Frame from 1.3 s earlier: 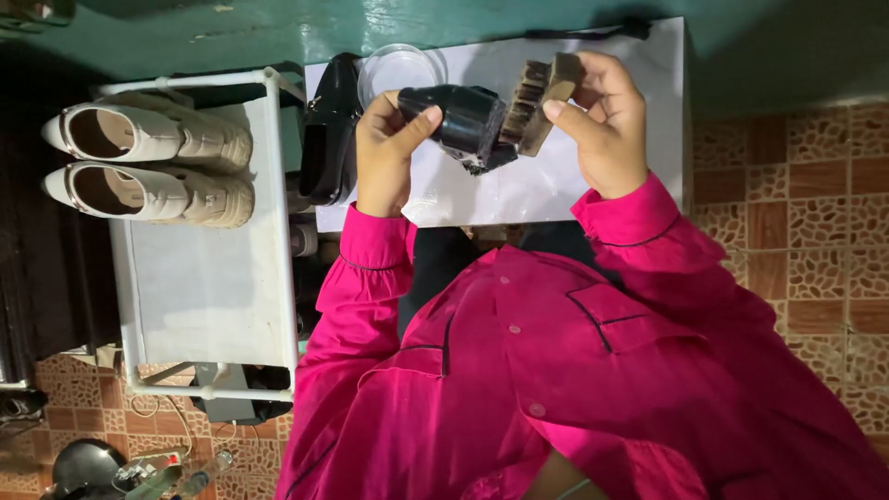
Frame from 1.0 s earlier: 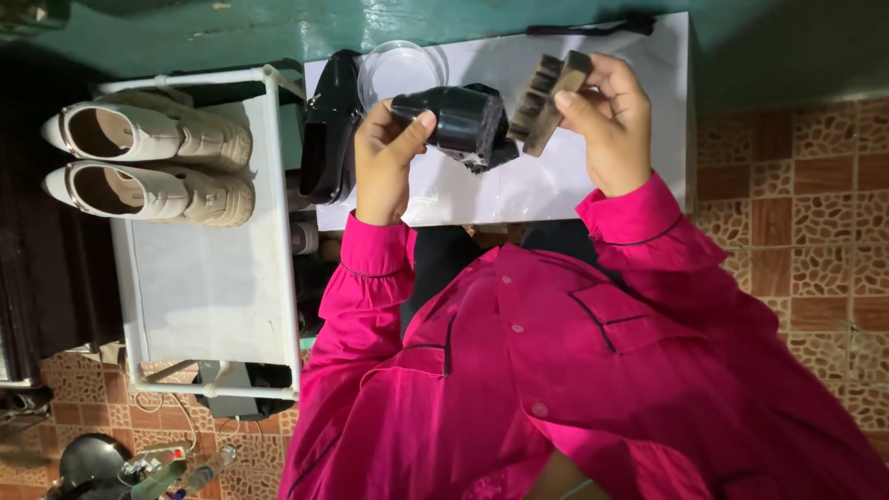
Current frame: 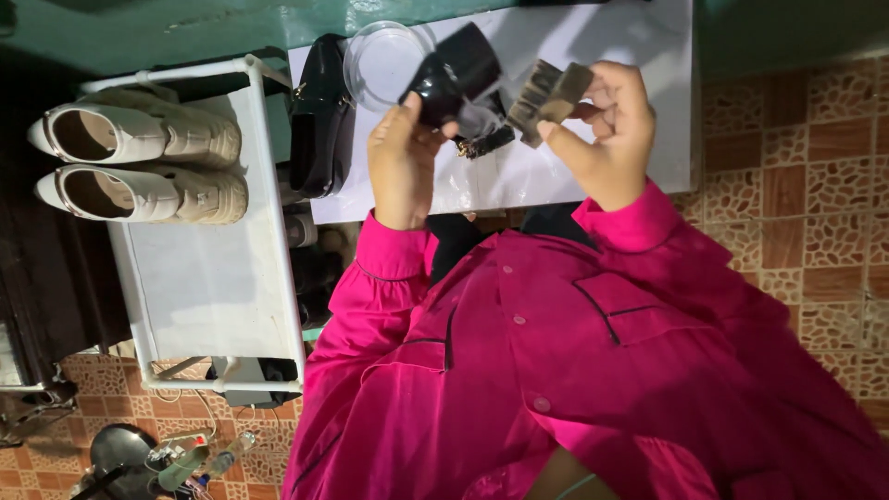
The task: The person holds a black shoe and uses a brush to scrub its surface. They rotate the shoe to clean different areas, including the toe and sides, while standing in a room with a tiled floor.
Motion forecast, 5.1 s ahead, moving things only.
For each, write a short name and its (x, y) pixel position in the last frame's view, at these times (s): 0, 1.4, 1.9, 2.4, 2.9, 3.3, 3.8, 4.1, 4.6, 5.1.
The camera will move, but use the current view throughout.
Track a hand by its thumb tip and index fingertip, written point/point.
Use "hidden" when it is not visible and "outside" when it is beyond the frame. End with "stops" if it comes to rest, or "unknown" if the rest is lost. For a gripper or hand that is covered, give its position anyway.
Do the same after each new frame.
glossy black heeled shoe: (453, 78) (448, 115) (477, 121) (479, 146) (439, 173) (434, 164) (433, 163) (442, 162) (444, 166) (432, 162)
wooden shoe brush: (550, 101) (561, 79) (531, 134) (513, 140) (471, 149) (488, 139) (508, 117) (508, 113) (482, 145) (501, 127)
left hand: (410, 100)/(412, 138) (402, 109)/(410, 124) (462, 100)/(461, 129) (456, 112)/(432, 142) (419, 137)/(392, 172) (397, 136)/(377, 174) (390, 139)/(373, 176) (402, 136)/(379, 172) (412, 130)/(389, 167) (398, 131)/(380, 165)
right hand: (543, 120)/(583, 76) (574, 95)/(572, 37) (506, 148)/(486, 173) (534, 143)/(531, 139) (493, 150)/(480, 140) (498, 142)/(493, 135) (520, 125)/(513, 105) (519, 118)/(512, 100) (498, 150)/(494, 138) (511, 128)/(510, 119)

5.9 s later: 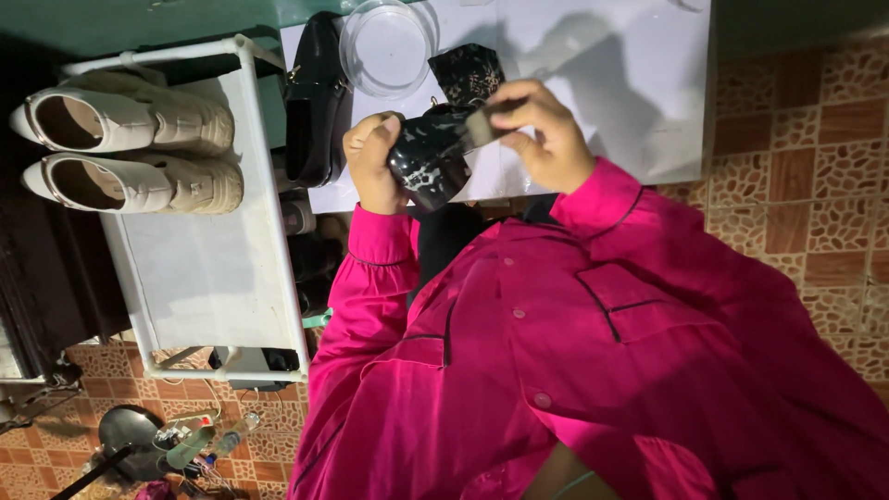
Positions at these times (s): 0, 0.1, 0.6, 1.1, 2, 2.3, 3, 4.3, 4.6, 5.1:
glossy black heeled shoe: (432, 158) (437, 155) (458, 161) (468, 163) (476, 139) (481, 135) (480, 133) (426, 142) (423, 142) (433, 147)
wooden shoe brush: (486, 125) (501, 108) (494, 132) (493, 130) (516, 124) (528, 117) (508, 147) (505, 108) (498, 126) (506, 104)
left hand: (396, 123)/(375, 158) (401, 121)/(380, 157) (439, 117)/(411, 155) (421, 102)/(433, 149) (419, 72)/(442, 123) (436, 65)/(426, 126) (447, 68)/(443, 126) (370, 86)/(364, 137) (368, 88)/(361, 138) (383, 98)/(378, 146)
right hand: (496, 132)/(499, 122) (514, 113)/(512, 102) (514, 140)/(516, 127) (513, 135)/(513, 122) (532, 119)/(525, 126) (544, 109)/(533, 119) (531, 144)/(511, 161) (511, 113)/(507, 83) (509, 129)/(501, 107) (531, 111)/(504, 75)

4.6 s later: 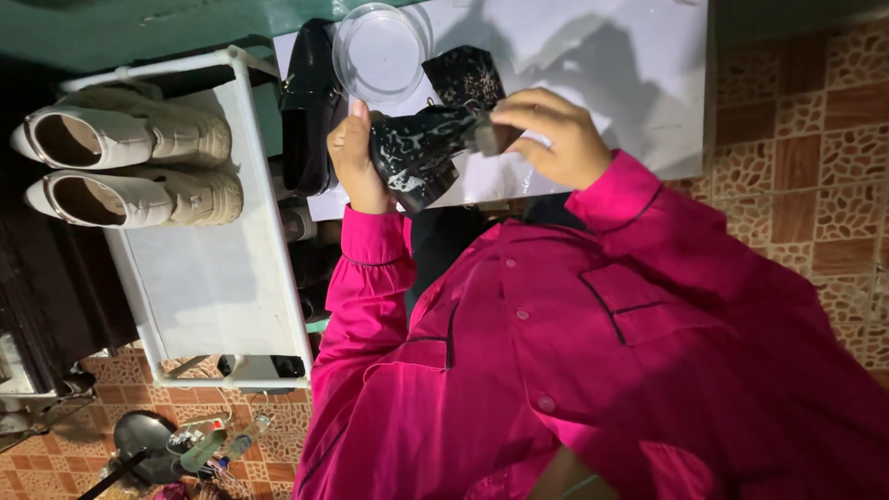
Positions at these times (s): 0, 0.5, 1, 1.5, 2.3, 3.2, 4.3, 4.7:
glossy black heeled shoe: (418, 154) (428, 159) (427, 174) (423, 173) (414, 170) (464, 193) (442, 168) (447, 171)
wooden shoe brush: (493, 135) (500, 111) (488, 130) (484, 146) (486, 150) (476, 169) (501, 133) (500, 129)
left hand: (360, 103)/(355, 153) (376, 112)/(373, 160) (392, 134)/(376, 176) (379, 135)/(382, 173) (361, 133)/(379, 165) (439, 129)/(425, 169) (387, 115)/(414, 148) (401, 118)/(410, 157)
right hand: (504, 137)/(495, 116) (527, 117)/(497, 83) (514, 126)/(478, 102) (511, 137)/(477, 123) (518, 135)/(479, 126) (504, 151)/(481, 143) (503, 152)/(502, 111) (501, 143)/(497, 105)

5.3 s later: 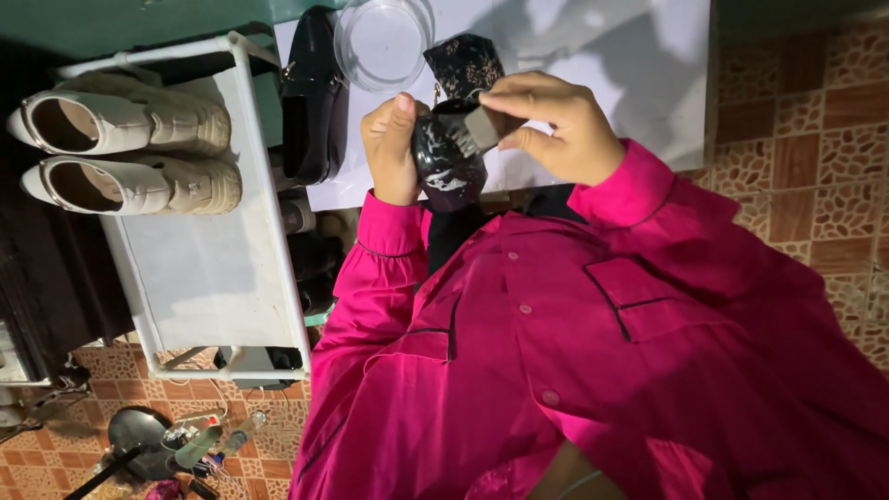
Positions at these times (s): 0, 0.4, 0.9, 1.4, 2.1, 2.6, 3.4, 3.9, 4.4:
glossy black heeled shoe: (449, 158) (436, 147) (438, 145) (465, 153) (488, 134) (454, 114) (462, 121) (470, 122) (470, 123)
wooden shoe brush: (489, 126) (512, 112) (527, 95) (517, 123) (611, 70) (597, 83) (495, 110) (465, 117) (470, 94)
left hand: (406, 96)/(420, 135) (377, 89)/(406, 123) (378, 90)/(405, 123) (427, 90)/(422, 136) (457, 88)/(458, 116) (395, 128)/(416, 126) (480, 165)/(471, 138) (483, 160)/(474, 137) (487, 160)/(481, 141)
right hand: (493, 137)/(486, 96) (503, 131)/(509, 91) (526, 114)/(529, 73) (527, 139)/(527, 88) (601, 106)/(645, 20) (594, 117)/(621, 51) (520, 133)/(520, 90) (485, 135)/(474, 118) (490, 124)/(481, 100)

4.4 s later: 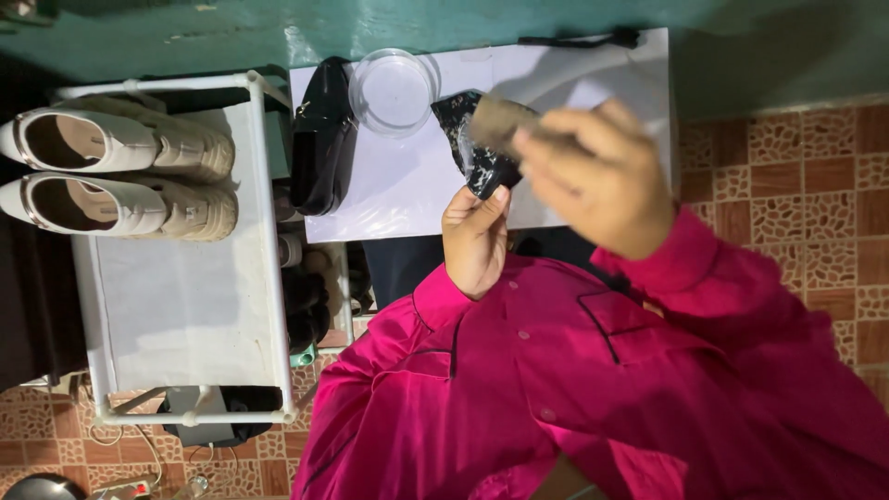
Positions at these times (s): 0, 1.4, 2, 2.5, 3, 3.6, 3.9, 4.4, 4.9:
glossy black heeled shoe: (489, 160) (468, 177) (475, 166) (489, 120) (481, 122) (479, 140) (472, 129) (459, 121) (456, 118)
wooden shoe brush: (511, 128) (517, 153) (556, 119) (532, 125) (525, 113) (502, 119) (512, 114) (520, 109) (508, 127)
left hand: (503, 193)/(497, 177) (431, 177)/(434, 174) (433, 170)/(438, 166) (475, 156)/(486, 141) (474, 168)/(487, 145) (473, 170)/(484, 144) (467, 170)/(478, 147) (454, 164)/(463, 138) (443, 158)/(457, 142)
right hand: (525, 155)/(522, 133) (552, 145)/(524, 132) (568, 133)/(574, 92) (542, 150)/(563, 101) (538, 141)/(551, 92) (523, 130)/(516, 113) (532, 129)/(531, 110) (540, 126)/(534, 115) (520, 151)/(520, 134)

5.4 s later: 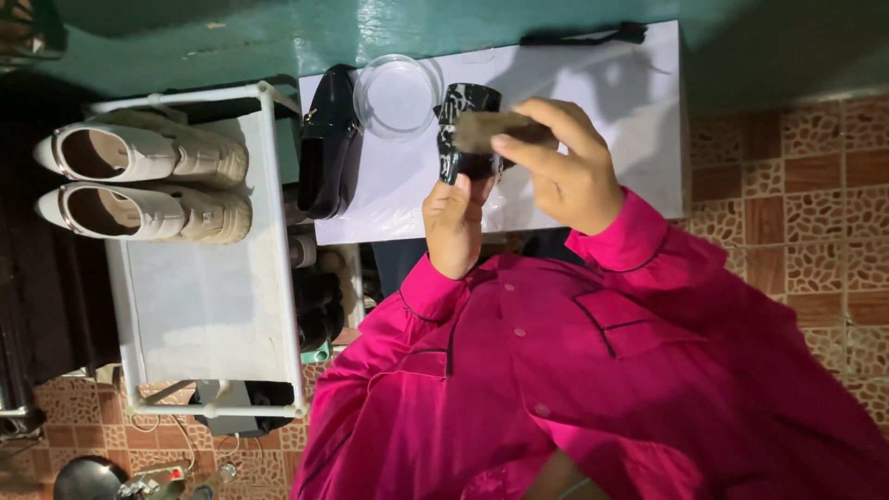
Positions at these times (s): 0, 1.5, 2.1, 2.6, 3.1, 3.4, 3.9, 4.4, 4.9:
glossy black heeled shoe: (469, 131) (471, 123) (466, 127) (475, 137) (479, 124) (478, 141) (464, 131) (425, 126) (433, 127)
wooden shoe brush: (497, 133) (505, 109) (485, 130) (482, 126) (481, 142) (481, 111) (493, 90) (470, 119) (473, 129)
left hand: (461, 171)/(477, 156) (503, 211)/(485, 146) (507, 200)/(474, 146) (515, 210)/(480, 149) (516, 212)/(487, 148) (514, 215)/(488, 153) (496, 212)/(464, 150) (463, 200)/(417, 144) (471, 198)/(446, 150)
right hand: (527, 139)/(497, 137) (528, 133)/(523, 107) (519, 149)/(500, 129) (508, 136)/(476, 130) (511, 146)/(474, 149) (537, 122)/(481, 109) (524, 103)/(503, 81) (498, 130)/(481, 98) (517, 131)/(487, 109)

